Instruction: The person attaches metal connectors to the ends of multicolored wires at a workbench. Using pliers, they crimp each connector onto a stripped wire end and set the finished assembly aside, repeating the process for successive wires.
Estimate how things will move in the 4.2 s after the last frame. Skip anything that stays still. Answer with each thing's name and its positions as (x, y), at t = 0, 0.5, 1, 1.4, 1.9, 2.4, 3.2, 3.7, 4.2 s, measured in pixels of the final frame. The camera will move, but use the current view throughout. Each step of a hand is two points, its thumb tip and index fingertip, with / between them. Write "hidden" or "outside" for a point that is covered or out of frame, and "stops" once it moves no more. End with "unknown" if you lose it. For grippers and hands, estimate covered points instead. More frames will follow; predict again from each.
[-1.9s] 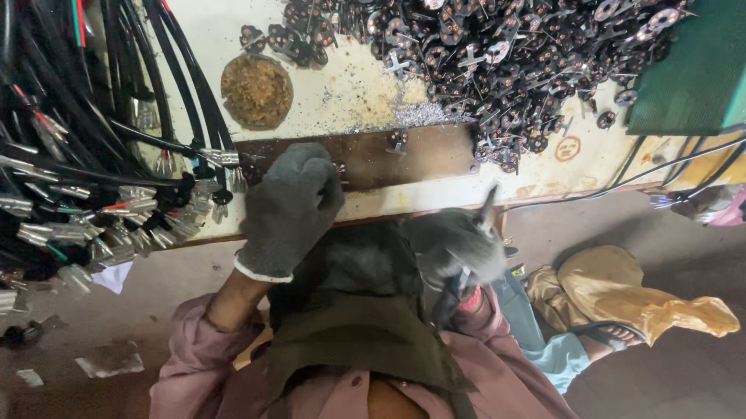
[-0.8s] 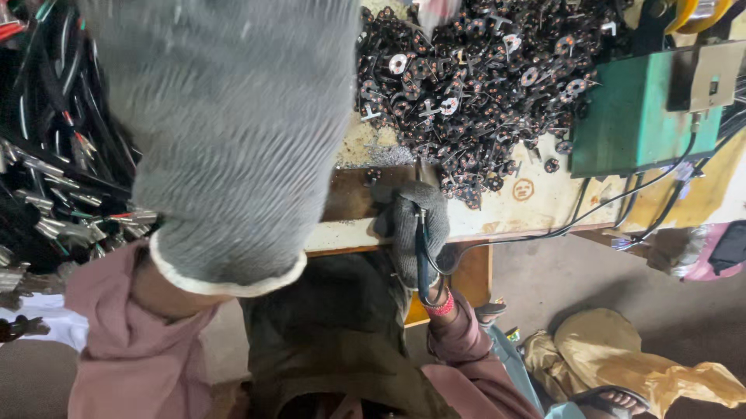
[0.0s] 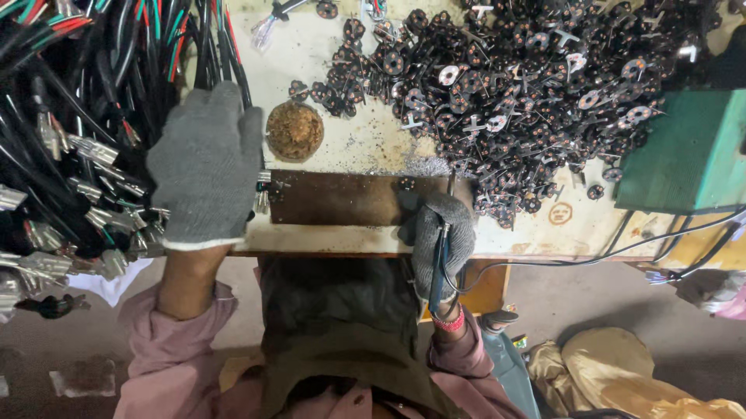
soldering iron with blue handle: (442, 244) (442, 244) (430, 273) (479, 283) (431, 259) (437, 266) (439, 265) (430, 267) (426, 232)
black cable with colored wires: hidden (181, 141) (378, 235) (361, 230) (362, 235) (372, 238) (368, 245) (375, 244) (261, 167)
left hand: (250, 119)/(229, 123) (116, 103)/(128, 98) (388, 241)/(396, 232) (356, 237)/(356, 233) (356, 243)/(356, 229) (366, 255)/(366, 235) (356, 250)/(357, 240) (367, 252)/(368, 248) (280, 151)/(274, 155)
right hand: (435, 225)/(446, 211) (432, 218)/(436, 205) (431, 241)/(436, 229) (437, 238)/(431, 251) (383, 243)/(410, 227) (377, 244)/(384, 238) (391, 251)/(425, 225) (384, 247)/(422, 232) (398, 200)/(422, 198)

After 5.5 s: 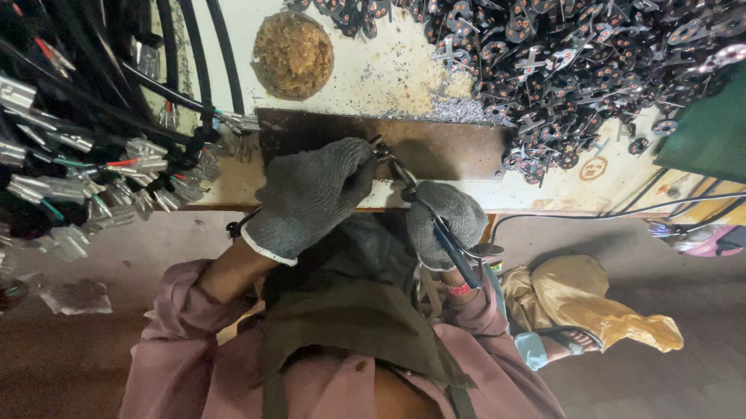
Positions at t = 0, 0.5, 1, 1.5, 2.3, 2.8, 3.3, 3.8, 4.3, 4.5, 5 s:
soldering iron with blue handle: (436, 223) (423, 232) (440, 231) (432, 230) (427, 230) (426, 230) (426, 229) (426, 228) (429, 229) (421, 227) (426, 222)
right hand: (418, 204)/(426, 183) (400, 199)/(410, 198) (406, 203)/(416, 196) (407, 206)/(414, 199) (407, 199)/(408, 198) (398, 208)/(410, 200) (403, 197)/(403, 192) (399, 200)/(411, 196) (404, 203)/(411, 198) (401, 197)/(407, 195) (402, 195)/(411, 190)

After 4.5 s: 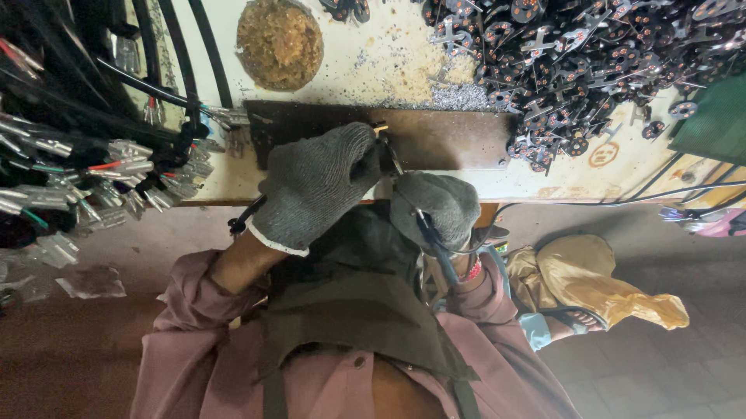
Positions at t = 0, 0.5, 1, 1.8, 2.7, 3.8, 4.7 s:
soldering iron with blue handle: (422, 218) (427, 212) (424, 213) (481, 223) (421, 184) (445, 197) (437, 208)
black cable with colored wires: (301, 178) (301, 178) (304, 177) (287, 181) (298, 177) (344, 172) (246, 163)
round black connector with metal tab: (380, 134) (380, 130) (378, 135) (374, 147) (383, 144) (369, 139) (257, 108)
left hand: (375, 159)/(369, 147) (370, 150)/(367, 143) (373, 155)/(366, 146) (365, 161)/(357, 158) (387, 181)/(369, 153) (364, 178)/(366, 170) (289, 141)/(278, 129)
right hand: (401, 186)/(407, 185) (402, 185)/(412, 180) (397, 185)/(406, 179) (444, 178)/(444, 180) (382, 158)/(406, 137) (393, 170)/(429, 155) (402, 161)/(424, 156)

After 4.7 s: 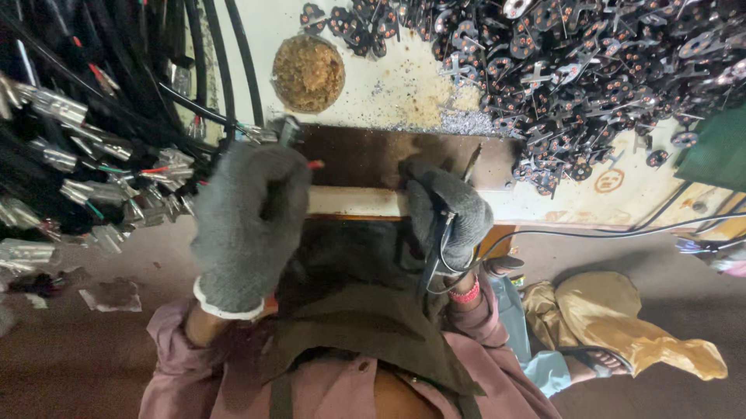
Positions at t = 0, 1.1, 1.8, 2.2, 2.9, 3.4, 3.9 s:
soldering iron with blue handle: (446, 227) (427, 215) (444, 236) (424, 244) (432, 243) (436, 243) (450, 239)
black cable with colored wires: (274, 175) (349, 187) (346, 191) (330, 198) (345, 197) stops
round black connector with metal tab: (287, 128) hidden (391, 170) (389, 169) (392, 172) stops
left hand: (312, 158)/(304, 146) (383, 177)/(377, 168) (383, 177)/(377, 164) (380, 185)/(375, 171) (384, 198)/(380, 179) stops
right hand: (414, 182)/(434, 178) (390, 192)/(400, 164) (424, 202)/(421, 202) (405, 232)/(407, 217) (402, 229)/(414, 216) (406, 230)/(416, 216) (409, 231)/(419, 216)

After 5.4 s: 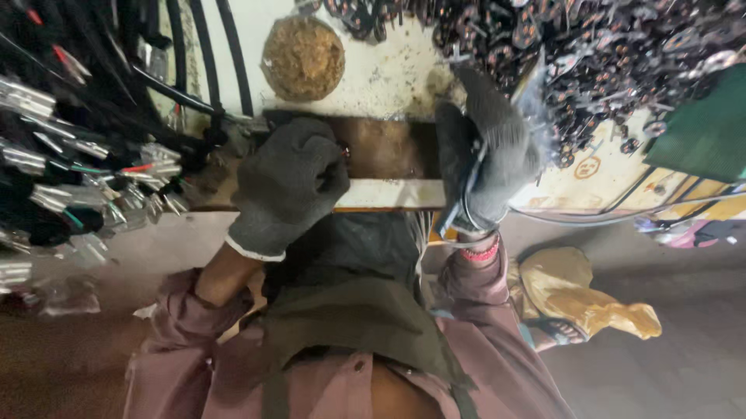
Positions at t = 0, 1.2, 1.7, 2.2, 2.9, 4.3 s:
soldering iron with blue handle: (480, 163) (477, 192) (470, 192) (490, 208) (503, 224) (411, 194)
round black connector with metal tab: hidden (452, 148) (444, 147) (447, 155) (455, 186) (438, 145)
left hand: (340, 161)/(331, 161) (338, 156)/(328, 151) (339, 159)/(327, 157) (337, 144)/(326, 153) (341, 149)/(331, 143) (337, 153)/(333, 153)
right hand: (448, 108)/(464, 100) (439, 151)/(467, 136) (448, 160)/(457, 155) (456, 168)/(478, 158) (445, 177)/(466, 149) (414, 186)/(410, 166)

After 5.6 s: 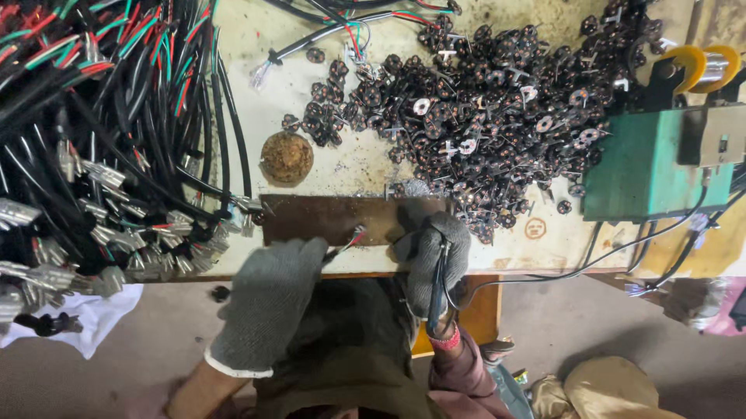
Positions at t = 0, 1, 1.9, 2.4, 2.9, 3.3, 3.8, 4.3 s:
soldering iron with blue handle: (442, 265) (424, 263) (458, 276) (418, 278) (402, 271) (418, 274) (412, 281) (403, 286)
black cable with colored wires: (213, 145) (209, 133) (357, 269) (353, 256) (336, 226) (358, 251) (349, 254) (346, 259)
left hand: (320, 253)/(318, 246) (212, 154)/(204, 153) (325, 295)/(331, 287) (365, 271)/(364, 264) (337, 238)/(337, 226) (349, 264)/(351, 252) (344, 253)/(341, 230) (341, 273)/(341, 264)
right hand: (436, 233)/(429, 227) (407, 232)/(403, 221) (404, 235)/(395, 229) (390, 250)/(388, 252) (377, 242)/(383, 229) (372, 261)/(399, 239) (365, 259)/(399, 238) (362, 291)/(398, 251)

